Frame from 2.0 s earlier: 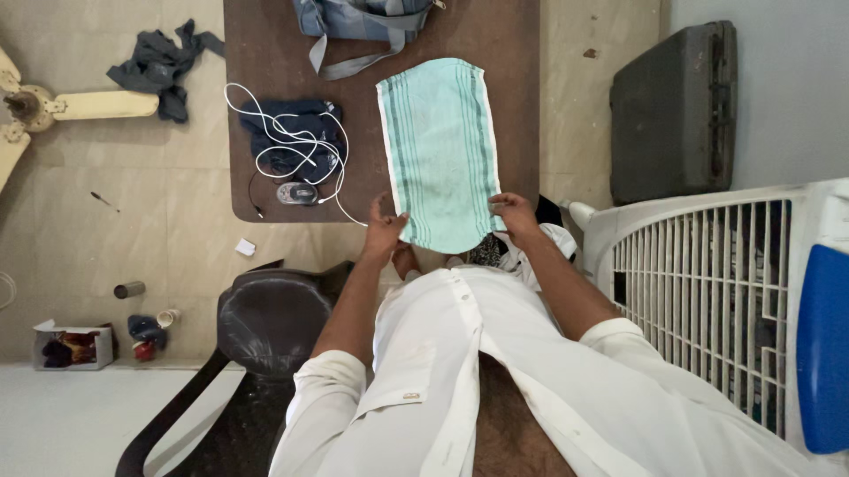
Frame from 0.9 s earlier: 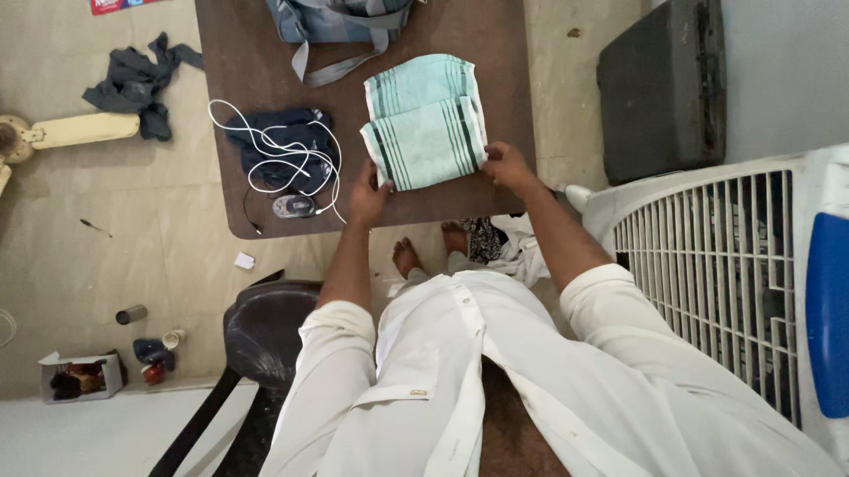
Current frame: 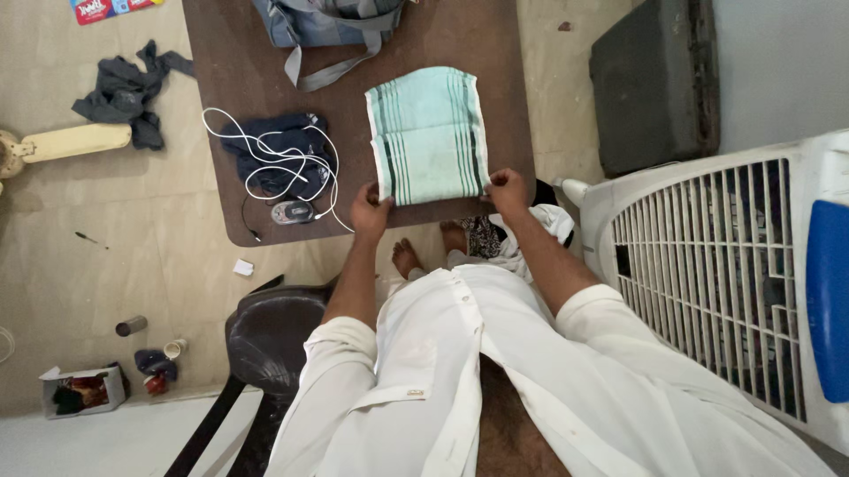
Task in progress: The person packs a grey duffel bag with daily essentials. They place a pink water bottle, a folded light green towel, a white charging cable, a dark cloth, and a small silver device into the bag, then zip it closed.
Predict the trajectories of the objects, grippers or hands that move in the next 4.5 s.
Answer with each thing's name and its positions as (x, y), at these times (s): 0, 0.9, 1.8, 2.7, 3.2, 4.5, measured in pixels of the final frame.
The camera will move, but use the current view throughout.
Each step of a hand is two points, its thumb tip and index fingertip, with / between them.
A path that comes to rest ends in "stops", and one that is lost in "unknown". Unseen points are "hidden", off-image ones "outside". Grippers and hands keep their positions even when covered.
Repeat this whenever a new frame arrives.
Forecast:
light green striped towel: (427, 138) (416, 144) (428, 152) (368, 165) (349, 144) (357, 141)
left hand: (392, 199)/(377, 184) (366, 153)/(338, 127) (436, 193)/(420, 159) (383, 208)/(367, 189) (348, 170)/(320, 167) (352, 146)/(346, 132)
right hand: (483, 184)/(488, 174) (465, 125)/(474, 99) (462, 176)/(495, 154) (389, 195)/(382, 169) (355, 152)/(372, 110) (373, 120)/(356, 124)

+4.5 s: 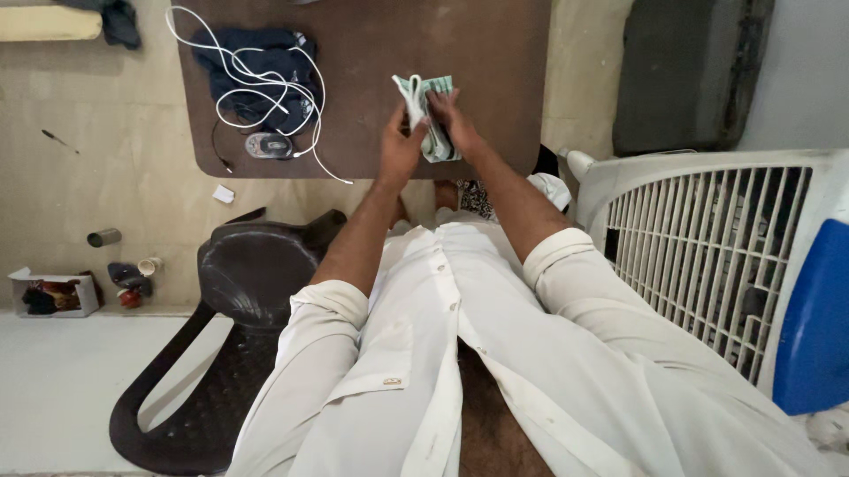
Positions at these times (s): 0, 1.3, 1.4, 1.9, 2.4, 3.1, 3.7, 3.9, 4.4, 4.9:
light green striped towel: (430, 114) (437, 179) (439, 196) (437, 262) (440, 393) (389, 466) (326, 472) (298, 462) (241, 466) (173, 475)
left hand: (427, 121)/(420, 101) (442, 212)/(422, 175) (446, 228)/(426, 187) (451, 287)/(428, 241) (452, 411)/(428, 356) (413, 469)/(383, 415) outside/(331, 426) (327, 476)/(307, 421) (265, 464)/(261, 424) (204, 471)/(199, 422)
right hand: (454, 91)/(427, 92) (446, 189)/(444, 175) (451, 198)/(443, 192) (456, 243)/(444, 243) (470, 345)/(443, 340) (411, 424)/(397, 408) (347, 434)/(348, 411) (326, 432)/(332, 408) (273, 441)/(282, 416) (208, 446)/(219, 420)

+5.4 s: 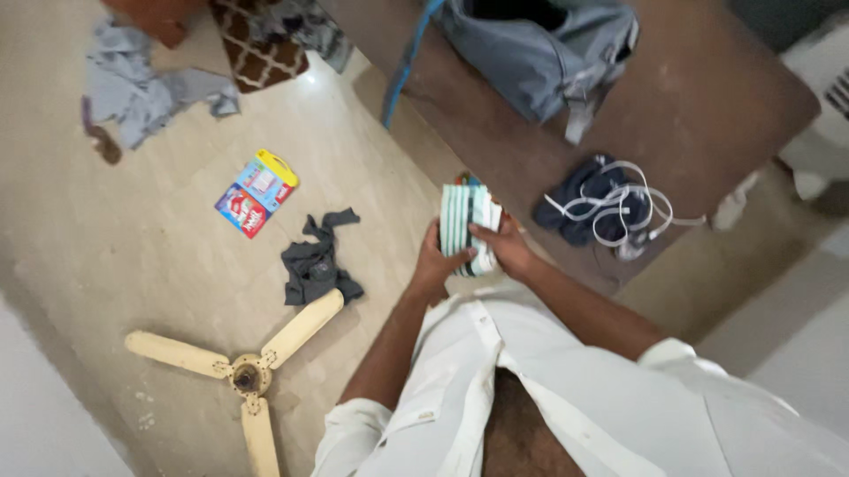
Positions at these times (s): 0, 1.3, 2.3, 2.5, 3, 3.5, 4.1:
light green striped towel: (467, 225) outside outside outside outside stops
left hand: (472, 251)/(453, 217) outside outside outside outside (523, 110)/(534, 107) (553, 148)/(562, 144)
right hand: (471, 227)/(469, 212) outside outside outside outside (529, 115)/(530, 112) (557, 152)/(558, 149)

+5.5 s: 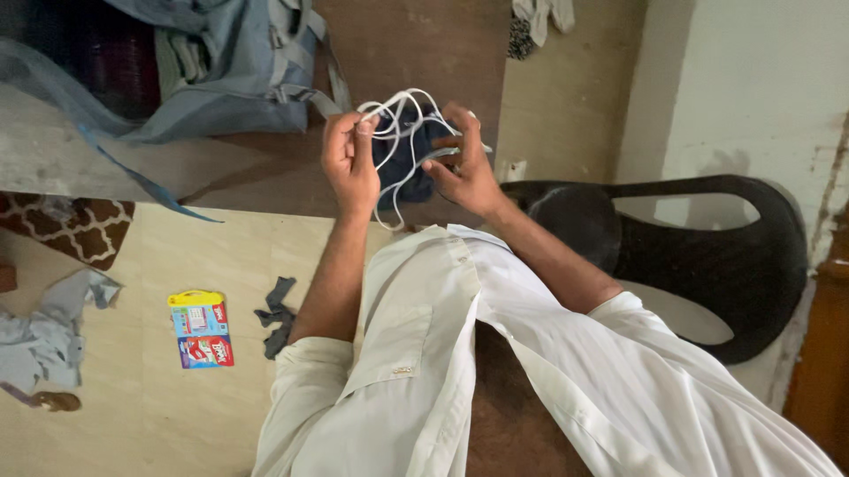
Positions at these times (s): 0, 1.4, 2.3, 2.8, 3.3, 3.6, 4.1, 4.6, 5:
white charging cable: (399, 130) (355, 204) (296, 280) (260, 357) (310, 337) (284, 374) (282, 326) (285, 342) (242, 387)
left hand: (364, 125)/(369, 122) (333, 180)/(331, 145) (271, 304)/(276, 296) (234, 405)/(268, 399) (310, 344)/(327, 338) (256, 396)/(268, 384) (283, 347)/(309, 346) (292, 335)/(300, 334) (240, 403)/(233, 379)
right hand: (431, 166)/(451, 117) (351, 214)/(345, 203) (314, 259)/(312, 260) (280, 326)/(273, 328) (309, 332)/(308, 321) (307, 356)/(311, 356) (285, 317)/(295, 310) (302, 335)/(301, 325) (314, 329)/(321, 322)

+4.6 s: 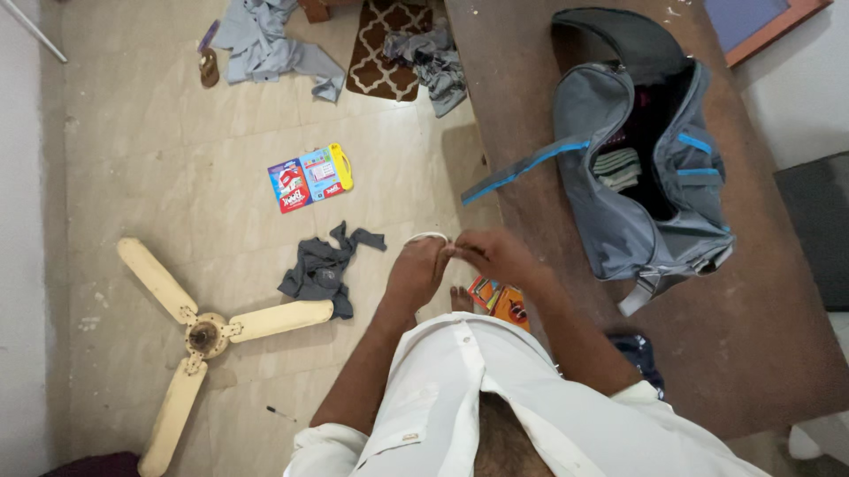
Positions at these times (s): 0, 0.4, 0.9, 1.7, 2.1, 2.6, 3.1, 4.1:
white charging cable: (435, 238) (405, 220) (449, 230) (418, 214) (422, 214) (426, 225) (444, 215) (463, 183)
left hand: (449, 244)/(443, 249) (388, 222)/(405, 209) (446, 232)/(455, 246) (403, 203)/(413, 223) (415, 202)/(428, 206) (425, 205)/(426, 203) (437, 192)/(436, 192) (462, 173)/(452, 180)
right hand: (456, 253)/(461, 249) (448, 259)/(453, 262) (462, 228)/(460, 225) (428, 213)/(415, 213) (432, 201)/(422, 202) (440, 207)/(435, 209) (445, 219)/(439, 212) (469, 175)/(471, 165)

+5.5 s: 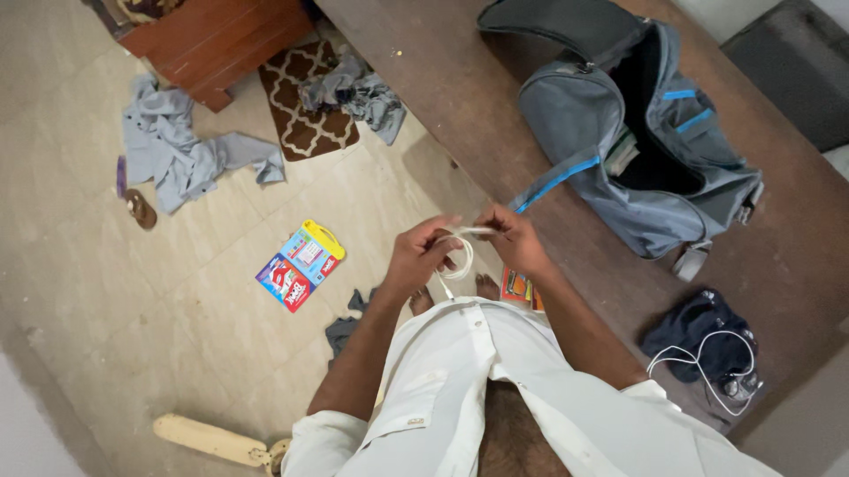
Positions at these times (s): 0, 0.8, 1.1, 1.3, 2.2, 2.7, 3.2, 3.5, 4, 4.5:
white charging cable: (456, 252) (470, 239) (485, 255) (489, 265) (476, 265) (469, 246) (451, 194) (442, 176) (511, 147) (573, 140)
left hand: (457, 242)/(458, 225) (455, 221)/(444, 214) (472, 241)/(475, 230) (480, 259)/(490, 252) (458, 254)/(471, 263) (463, 250)/(467, 228) (440, 190)/(441, 180) (430, 164)/(433, 151) (498, 141)/(503, 131) (561, 133)/(569, 133)
right hand: (479, 234)/(478, 225) (479, 231)/(470, 233) (489, 249)/(479, 249) (492, 252)/(484, 257) (479, 259)/(480, 246) (475, 223)/(474, 226) (448, 199)/(466, 183) (447, 184)/(456, 175) (527, 147)/(530, 133) (584, 134)/(585, 129)

